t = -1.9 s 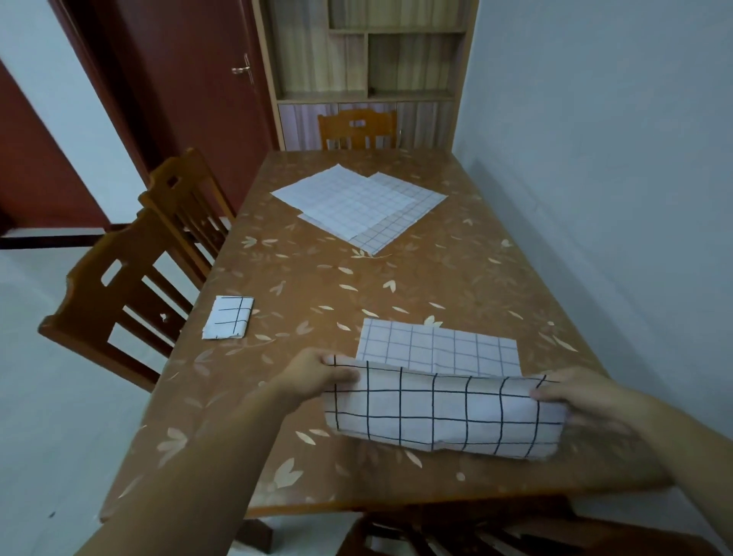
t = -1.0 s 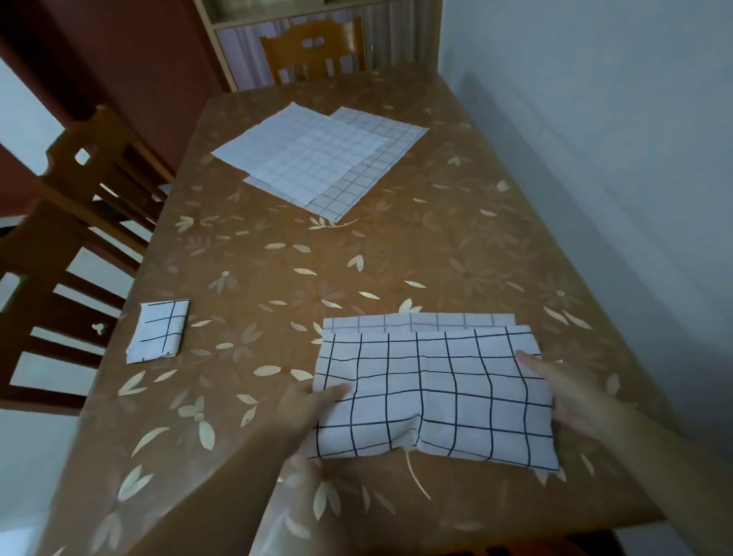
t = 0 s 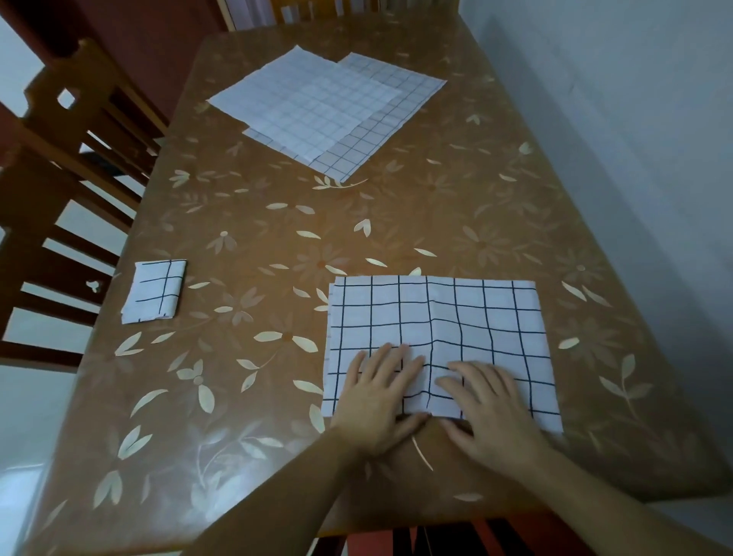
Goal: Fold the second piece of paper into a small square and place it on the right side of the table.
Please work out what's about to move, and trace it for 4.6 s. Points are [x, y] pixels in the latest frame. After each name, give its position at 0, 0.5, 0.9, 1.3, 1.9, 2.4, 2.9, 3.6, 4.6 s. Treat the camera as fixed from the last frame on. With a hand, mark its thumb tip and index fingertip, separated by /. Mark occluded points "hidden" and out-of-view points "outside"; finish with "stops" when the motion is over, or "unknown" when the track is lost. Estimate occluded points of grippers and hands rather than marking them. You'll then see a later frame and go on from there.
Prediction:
white grid-patterned sheet: [438, 346] [434, 325] [425, 325] [415, 351] [418, 349] [416, 353] [416, 353] [366, 348] [352, 386]
left hand: [426, 412]/[420, 360] [384, 377]/[377, 382] [367, 373]/[360, 382] [376, 429]/[382, 418] [408, 389]/[401, 347] [363, 383]/[350, 342] [424, 438]/[425, 400] [344, 426]/[355, 420] [275, 389]/[276, 416]
right hand: [444, 420]/[441, 383] [475, 382]/[478, 387] [490, 375]/[488, 383] [496, 430]/[485, 426] [396, 372]/[410, 338] [466, 383]/[479, 342] [535, 446]/[528, 421] [347, 454]/[366, 422] [420, 393]/[414, 390]

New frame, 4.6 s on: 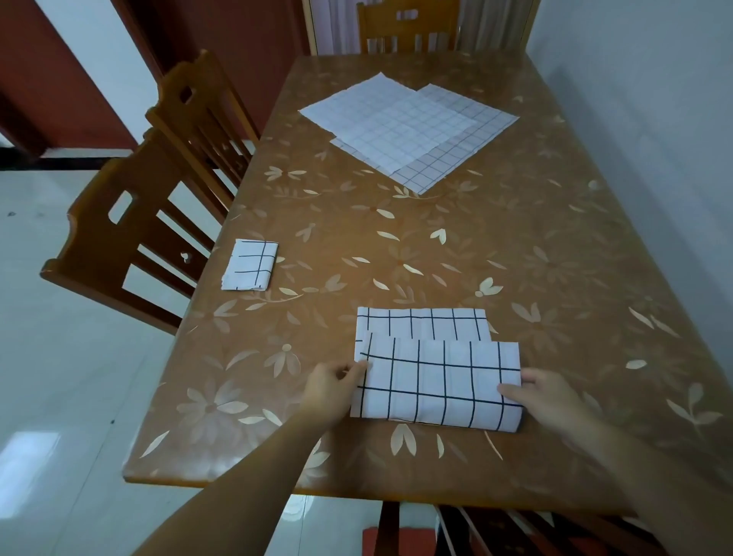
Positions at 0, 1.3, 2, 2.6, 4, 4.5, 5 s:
white grid-patterned sheet: [435, 369] [432, 345] [429, 346] [427, 347] [437, 362] [397, 387] [408, 402]
left hand: [365, 361]/[366, 384] [421, 374]/[417, 339] [420, 377]/[413, 342] [388, 371]/[374, 334] [438, 433]/[439, 424] [361, 421]/[363, 423] [352, 421]/[356, 410]
right hand: [498, 385]/[492, 382] [490, 344]/[491, 349] [444, 356]/[452, 328] [466, 364]/[472, 329] [466, 429]/[478, 434] [451, 436]/[442, 425] [448, 410]/[442, 408]

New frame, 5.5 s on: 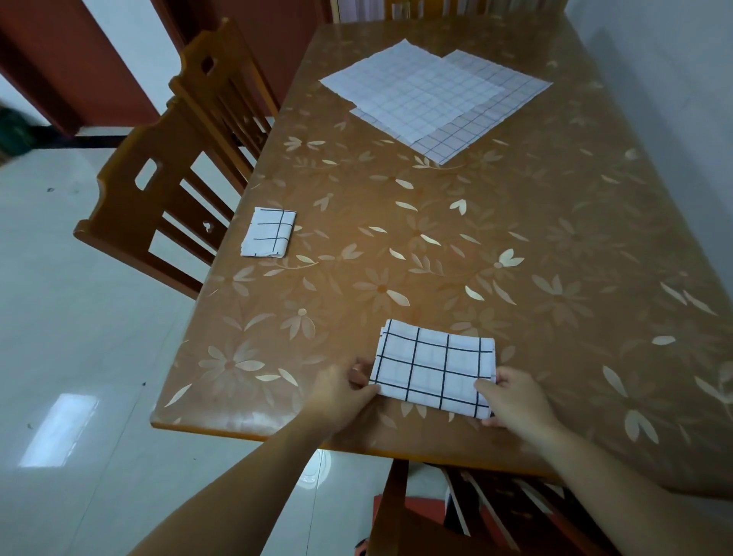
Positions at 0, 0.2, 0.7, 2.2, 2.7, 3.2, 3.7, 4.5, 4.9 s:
white grid-patterned sheet: [434, 368] [434, 368] [431, 373] [430, 374] [428, 372] [427, 371] [420, 363] [449, 340] [459, 357]
left hand: [379, 382]/[375, 363] [377, 379]/[373, 360] [372, 384]/[376, 380] [404, 387]/[414, 336] [423, 408]/[432, 382] [425, 408]/[427, 389] [411, 385]/[420, 388] [414, 360]/[417, 376] [413, 363]/[408, 387]
right hand: [479, 383]/[476, 388] [480, 384]/[482, 394] [475, 390]/[499, 397] [457, 388]/[472, 349] [456, 389]/[470, 351] [471, 424]/[469, 394] [435, 416]/[436, 379] [480, 371]/[477, 370] [486, 373]/[495, 393]

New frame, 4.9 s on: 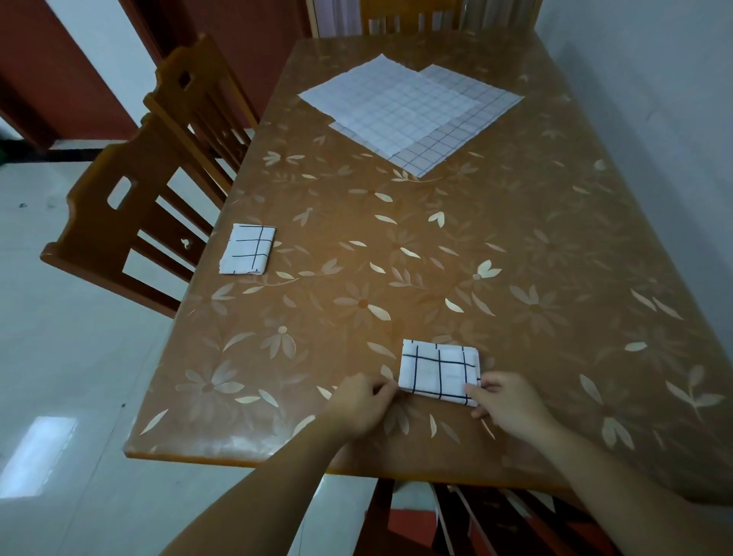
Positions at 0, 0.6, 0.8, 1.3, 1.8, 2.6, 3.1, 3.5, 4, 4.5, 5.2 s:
white grid-patterned sheet: [440, 371] [439, 369] [437, 371] [437, 370] [453, 371] [437, 372] [434, 354] [362, 339] outside outside outside
left hand: [394, 379]/[389, 403] [403, 373]/[397, 390] [400, 373]/[397, 386] [401, 363]/[385, 365] [403, 400]/[416, 345] [415, 382]/[423, 330] [414, 360]/[414, 354] [347, 339]/[358, 347] [232, 507]/[235, 459] outside outside
right hand: [466, 387]/[476, 407] [470, 380]/[470, 387] [467, 380]/[468, 391] [469, 364]/[482, 390] [378, 367]/[390, 330] [460, 387]/[483, 370] [452, 384]/[461, 372] [384, 363]/[369, 366] [348, 495]/[344, 552] outside outside

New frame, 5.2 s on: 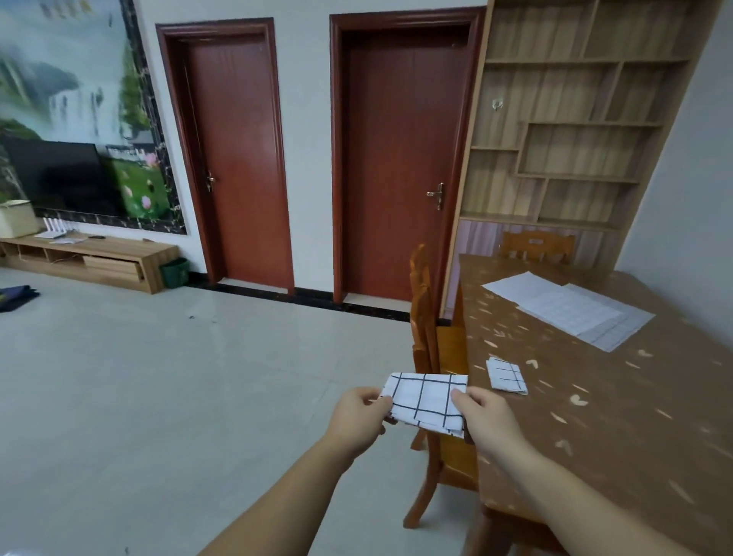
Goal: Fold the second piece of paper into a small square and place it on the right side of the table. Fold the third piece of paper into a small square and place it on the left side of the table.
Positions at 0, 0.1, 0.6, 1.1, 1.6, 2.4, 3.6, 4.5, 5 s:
white grid-patterned sheet: [426, 402] [411, 384] [396, 303] [423, 290] [474, 313] [493, 348] [500, 346] stops
left hand: [385, 400]/[399, 407] [374, 377]/[384, 386] [372, 292]/[374, 297] [403, 270]/[402, 275] [461, 287]/[463, 291] [484, 318]/[492, 321] [485, 252]/[490, 254] [511, 273]/[523, 275] [499, 275]/[517, 277]
right hand: [454, 390]/[441, 402] [434, 371]/[424, 384] [413, 292]/[403, 301] [424, 282]/[419, 287] [474, 314]/[471, 308] [495, 336]/[499, 338] [488, 257]/[497, 262] [496, 279]/[507, 285] [497, 282]/[502, 287]

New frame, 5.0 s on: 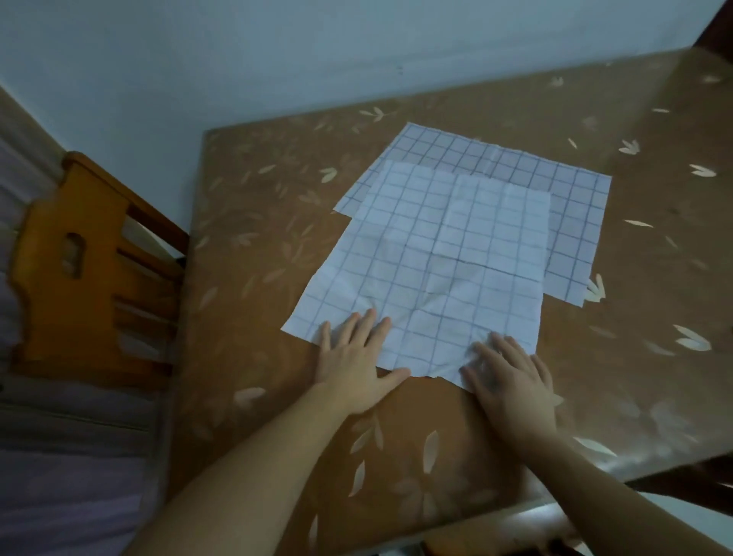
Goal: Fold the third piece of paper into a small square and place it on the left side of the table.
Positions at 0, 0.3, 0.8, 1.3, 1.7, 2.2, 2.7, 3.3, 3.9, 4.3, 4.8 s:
white grid-patterned sheet: [433, 269] [406, 277] [400, 343] [378, 390] [370, 392] [367, 364] [376, 353] [374, 352] [364, 350] [363, 347] [360, 344]
left hand: [409, 362]/[388, 311] [402, 398]/[380, 353] [385, 476]/[376, 488] outside outside [212, 373]/[213, 362] [256, 332]/[238, 299] [341, 366]/[335, 318] [328, 368]/[330, 337] [325, 371]/[320, 331] [289, 385]/[284, 347]
right hand: [467, 366]/[471, 349] [477, 358]/[473, 363] [506, 457]/[489, 419] [512, 531]/[487, 517] [528, 472]/[575, 509] [473, 346]/[476, 340] [448, 295]/[448, 300] [443, 272]/[443, 287] [334, 377]/[343, 343] [387, 372]/[397, 328] [423, 370]/[435, 323]

